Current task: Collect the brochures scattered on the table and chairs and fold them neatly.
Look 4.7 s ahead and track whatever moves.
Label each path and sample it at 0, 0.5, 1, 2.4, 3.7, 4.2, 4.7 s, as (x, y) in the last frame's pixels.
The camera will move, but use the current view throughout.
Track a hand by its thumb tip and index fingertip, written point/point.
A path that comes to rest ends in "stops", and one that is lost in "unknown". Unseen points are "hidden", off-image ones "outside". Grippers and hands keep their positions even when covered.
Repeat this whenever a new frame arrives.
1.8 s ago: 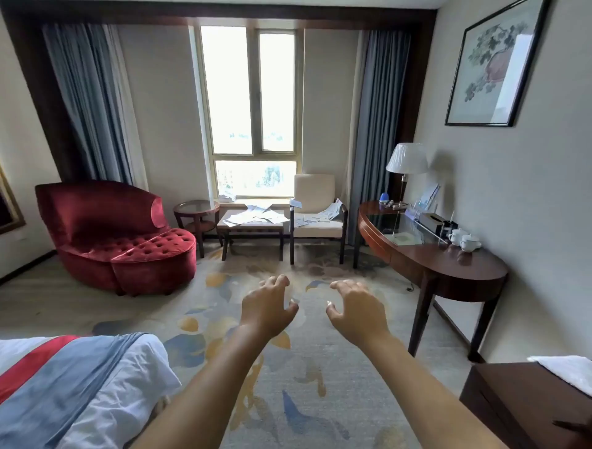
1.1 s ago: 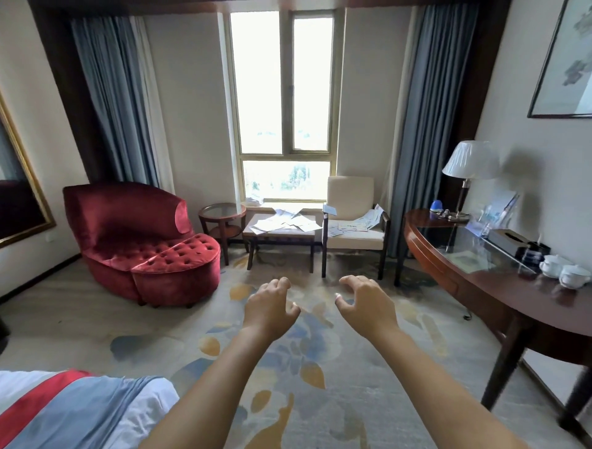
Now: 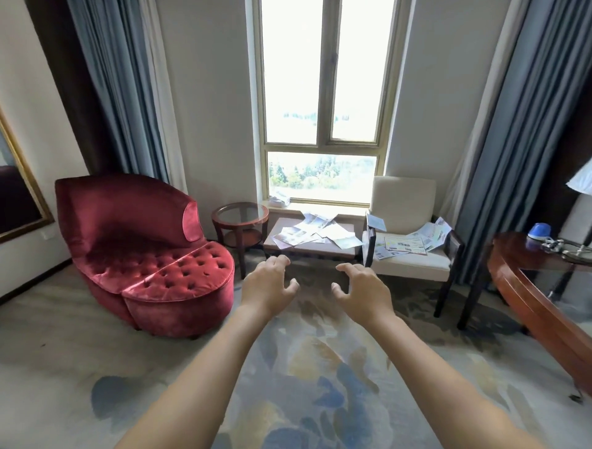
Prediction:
left hand: (295, 276)/(289, 260) (271, 229)/(267, 220) (293, 202)/(291, 196) (303, 176)/(302, 175) (285, 230)/(283, 231) (285, 236)/(284, 238) (291, 225)/(287, 229)
right hand: (333, 280)/(338, 263) (301, 227)/(307, 217) (314, 206)/(318, 199) (320, 182)/(322, 180) (299, 225)/(298, 225) (292, 229)/(293, 232) (300, 226)/(298, 225)

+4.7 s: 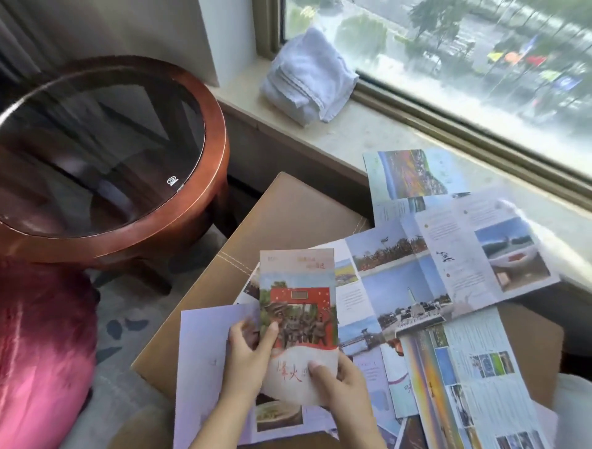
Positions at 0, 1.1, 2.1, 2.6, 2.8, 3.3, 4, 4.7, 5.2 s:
brochure with red gate and statue cover: (356, 296) (355, 366) (330, 374) (305, 297) (304, 257) (295, 247) (316, 252) stops
pale green landscape brochure: (462, 352) (462, 352) (462, 352) (462, 352) (462, 352) (462, 352) (439, 313) (456, 334) (430, 362)
left hand: (275, 322)/(257, 315) (294, 359)/(282, 324) (312, 367)/(310, 337) (282, 297)/(273, 280) (277, 263)/(274, 244) (277, 264)/(263, 238) (393, 210)/(375, 212) (452, 329)/(432, 342) (402, 323)/(384, 305)
right hand: (311, 364)/(307, 354) (328, 374)/(339, 362) (349, 381)/(369, 360) (321, 310)/(327, 298) (315, 272)/(329, 267) (306, 267)/(326, 252) (431, 346)/(452, 330) (511, 332)/(488, 335) (432, 351)/(431, 367)

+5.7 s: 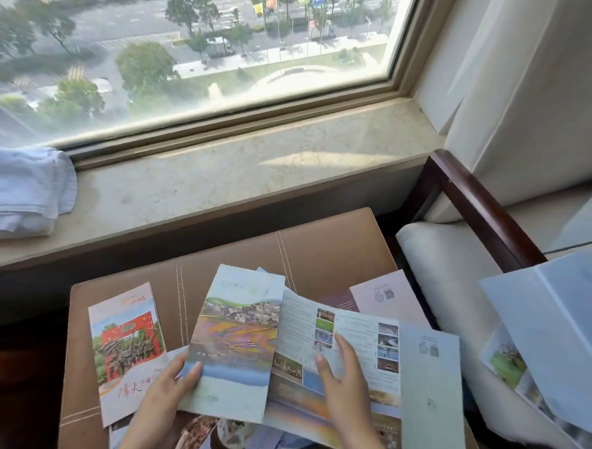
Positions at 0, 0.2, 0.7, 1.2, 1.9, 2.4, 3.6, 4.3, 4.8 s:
pale green landscape brochure: (301, 352) (267, 365) (294, 380) (278, 385) (193, 386) (103, 359) stops
brochure with crab cover: (213, 431) (213, 431) (213, 431) (213, 431) (213, 431) (213, 431) (200, 434) outside outside
left hand: (204, 366)/(207, 350) (208, 403)/(213, 379) (274, 410)/(250, 389) (260, 396)/(260, 380) (177, 398)/(155, 385) (92, 374)/(75, 365) (245, 439)/(230, 396) outside outside
right hand: (317, 353)/(332, 333) (291, 353)/(277, 349) (304, 394)/(307, 374) (306, 382)/(316, 356) (229, 400)/(230, 367) (159, 371)/(143, 348) (272, 392)/(264, 365) outside (240, 410)/(256, 398)

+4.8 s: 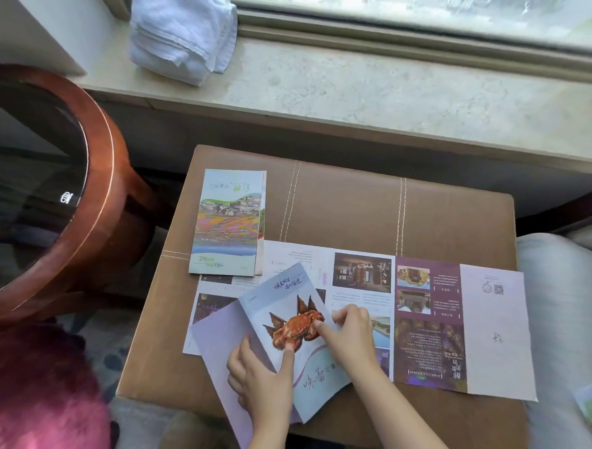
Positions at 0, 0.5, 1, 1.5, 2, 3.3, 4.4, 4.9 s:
brochure with crab cover: (287, 343) (243, 336) (222, 211) (224, 219) stops
lilac brochure with wine jar cover: (388, 319) (388, 319) (388, 319) (388, 319) (388, 319) (326, 312) (393, 344) (366, 344)
left hand: (290, 344)/(247, 335) (232, 332)/(221, 318) (208, 212)/(191, 193) (199, 243)/(174, 226) (341, 386)/(333, 329) (343, 330)/(310, 293) (367, 332)/(377, 337) (340, 329)/(324, 312)
right hand: (317, 318)/(334, 316) (268, 322)/(276, 287) (254, 218)/(255, 187) (300, 244)/(296, 221) (451, 359)/(500, 355) (387, 318)/(399, 321) (408, 350)/(402, 342) (375, 341)/(381, 344)

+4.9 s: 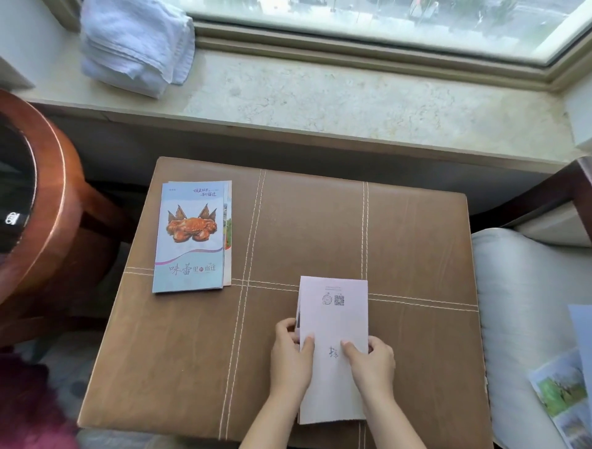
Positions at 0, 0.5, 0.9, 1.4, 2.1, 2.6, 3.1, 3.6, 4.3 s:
brochure with crab cover: (191, 236) (191, 236) (187, 182) (251, 211) (245, 232) (260, 288) (279, 291) (280, 295) (307, 294)
lilac brochure with wine jar cover: (333, 347) (200, 260) (187, 239) (233, 231) (277, 264) (302, 288) (368, 291) (369, 304) (342, 264)
left hand: (309, 334)/(294, 318) (189, 256)/(171, 241) (182, 242)/(150, 230) (233, 256)/(221, 241) (268, 269)/(264, 263) (250, 286)/(252, 303) (257, 291)/(257, 290) (252, 303)/(246, 292) (262, 302)/(258, 288)
right hand: (345, 342)/(351, 345) (228, 262)/(236, 245) (215, 239)/(239, 219) (263, 261)/(265, 236) (300, 282)/(314, 254) (323, 300)/(329, 294) (391, 290)/(392, 283) (398, 305)/(376, 298) (333, 304)/(332, 299)

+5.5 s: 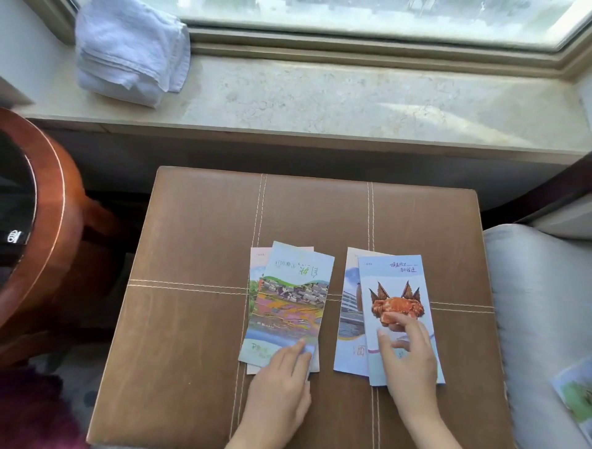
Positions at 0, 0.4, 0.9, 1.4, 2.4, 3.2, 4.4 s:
brochure with red gate and statue cover: (257, 278) (257, 278) (257, 278) (290, 309) (379, 317) (446, 341) (494, 397)
pale green landscape brochure: (289, 305) (248, 319) (290, 339) (407, 322) (400, 302) (402, 327) hidden
brochure with crab cover: (399, 315) (388, 315) (388, 315) (388, 315) hidden (479, 333) hidden
lilac brochure with wine jar cover: (352, 310) (352, 310) (352, 310) (352, 310) (373, 252) (417, 318) hidden
left hand: (308, 398)/(311, 370) (193, 336)/(213, 337) (255, 284)/(252, 270) (277, 319)/(251, 308) (352, 322)/(324, 294) (382, 343)/(390, 322) (422, 390)/(407, 379)
right hand: (379, 329)/(381, 315) (318, 303)/(314, 277) (314, 328)/(318, 314) (418, 323)/(439, 318) (381, 312)/(395, 321) (403, 343)/(412, 322) (468, 405)/(490, 390)

